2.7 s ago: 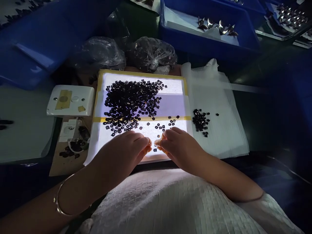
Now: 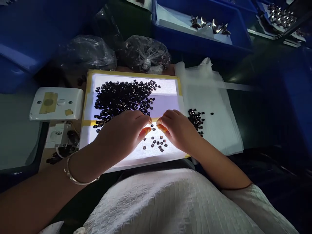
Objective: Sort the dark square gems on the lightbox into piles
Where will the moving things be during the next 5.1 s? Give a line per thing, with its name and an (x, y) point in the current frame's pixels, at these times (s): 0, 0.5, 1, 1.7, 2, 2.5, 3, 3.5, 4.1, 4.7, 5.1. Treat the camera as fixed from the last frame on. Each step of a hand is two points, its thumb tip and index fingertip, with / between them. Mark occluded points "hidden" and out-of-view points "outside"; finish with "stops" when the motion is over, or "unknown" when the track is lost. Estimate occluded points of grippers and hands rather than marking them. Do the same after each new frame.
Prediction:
left hand: (145, 127)/(145, 130) (147, 125)/(146, 132) (151, 122)/(149, 126) (153, 124)/(154, 128) (132, 133)/(133, 139) (126, 139)/(130, 135) (127, 143)/(129, 144) (133, 144)/(137, 144) (148, 152)/(148, 136) (161, 155)/(153, 131) (155, 156)/(148, 134)
right hand: (163, 124)/(161, 128) (175, 125)/(169, 126) (178, 128)/(175, 133) (177, 120)/(170, 121) (179, 119)/(170, 121) (154, 128)/(146, 131) (145, 130)/(135, 133) (167, 132)/(154, 137) (179, 136)/(167, 135) (171, 150)/(163, 136) (176, 139)/(169, 132)

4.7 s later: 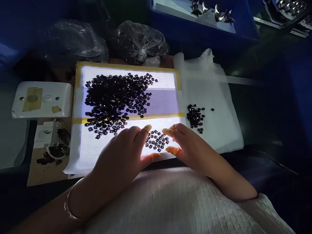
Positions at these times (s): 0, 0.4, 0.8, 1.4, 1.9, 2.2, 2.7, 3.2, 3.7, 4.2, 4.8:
handful of dark square gems: hidden hidden hidden hidden hidden hidden (105, 144) (127, 144) (118, 138) (121, 136) (137, 140)
left hand: (159, 153)/(150, 129) (152, 155)/(144, 132) (145, 155)/(140, 135) (142, 154)/(138, 135) (140, 154)/(138, 137) (124, 150)/(131, 138) (97, 129)/(114, 127) (116, 129)/(132, 128) (108, 124)/(122, 122) (111, 123)/(124, 122) (126, 124)/(142, 124)
right hand: (169, 148)/(160, 133) (175, 136)/(167, 129) (174, 135)/(166, 130) (174, 135)/(167, 130) (155, 148)/(153, 152) (149, 147)/(147, 149) (155, 138)/(153, 145) (149, 129)/(142, 133) (166, 131)/(152, 134) (165, 132)/(162, 136) (151, 130)/(148, 132)

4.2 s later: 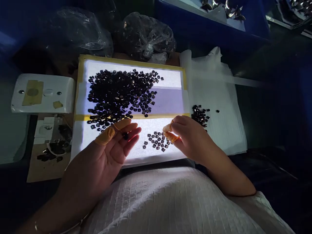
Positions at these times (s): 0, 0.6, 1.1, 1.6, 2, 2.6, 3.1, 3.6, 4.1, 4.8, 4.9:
handful of dark square gems: (125, 136) (142, 141) (123, 139) (137, 146) (122, 139) (133, 142) (125, 138) (127, 137) (127, 137) (127, 138) (128, 139)
small batch of dark square gems: (157, 140) (157, 140) (157, 140) (157, 140) (157, 140) (157, 140) (157, 140) (157, 140) (157, 140) (157, 140) (102, 176)
left hand: (115, 122)/(129, 120) (131, 123)/(148, 124) (109, 123)/(126, 122) (127, 129)/(141, 129) (110, 124)/(125, 123) (123, 128)/(140, 128) (115, 126)/(128, 125) (115, 124)/(129, 124) (116, 124)/(129, 123) (114, 126)/(128, 125) (115, 126)/(129, 124)
right hand: (169, 133)/(166, 136) (157, 131)/(154, 133) (164, 139)/(164, 147) (150, 138)/(148, 141) (159, 137)/(159, 145) (168, 130)/(158, 130) (177, 136)/(167, 138) (184, 136)/(173, 134) (175, 134)/(170, 134) (169, 138)/(166, 144) (167, 138)/(166, 144)

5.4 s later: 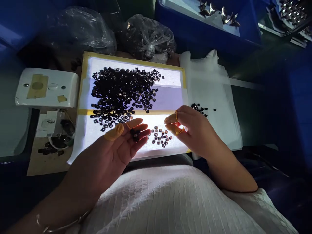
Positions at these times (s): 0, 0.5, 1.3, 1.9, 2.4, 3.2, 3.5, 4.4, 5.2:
handful of dark square gems: (136, 135) (132, 134) (131, 134) (135, 136) (134, 136) (120, 133) (120, 132) (121, 132) (120, 134)
left hand: (125, 120)/(140, 121) (120, 120)/(135, 120) (120, 120)/(135, 120) (126, 121)/(140, 122) (125, 122)/(138, 122) (107, 120)/(123, 118) (107, 120)/(123, 119) (108, 120)/(123, 118) (110, 119)/(124, 119)
right hand: (169, 126)/(165, 128) (171, 135)/(170, 142) (171, 145)/(172, 152) (164, 134)/(162, 137) (149, 139)/(147, 140) (164, 142)/(156, 129) (172, 132)/(165, 125) (169, 136)/(167, 139) (167, 141)/(162, 144)

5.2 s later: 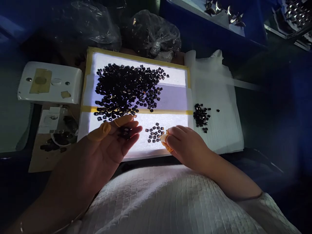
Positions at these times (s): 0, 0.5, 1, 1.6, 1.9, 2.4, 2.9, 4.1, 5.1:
handful of dark square gems: (125, 133) (136, 135) (122, 129) (122, 129) (138, 132) (126, 128) (140, 133) (125, 129) (122, 123)
left hand: (116, 117)/(130, 117) (128, 122)/(140, 122) (110, 114)/(125, 115) (109, 114)/(125, 114) (127, 118)/(142, 119) (113, 112)/(131, 113) (130, 117)/(144, 119) (112, 113)/(129, 113) (109, 107)/(124, 109)
right hand: (171, 141)/(166, 144) (164, 138)/(161, 139) (177, 125)/(164, 125) (168, 129)/(166, 132) (158, 126)/(155, 127) (168, 131)/(166, 137) (154, 128)/(150, 131) (167, 117)/(155, 117) (178, 123)/(164, 120)

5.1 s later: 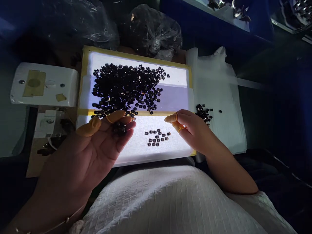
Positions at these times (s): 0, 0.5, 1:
handful of dark square gems: (119, 128) (118, 130) (113, 130)
left hand: (106, 112)/(121, 113) (103, 113)/(116, 114) (91, 114)/(108, 114)
right hand: (179, 126)/(165, 123) (179, 127)/(164, 123) (173, 133)/(169, 134)

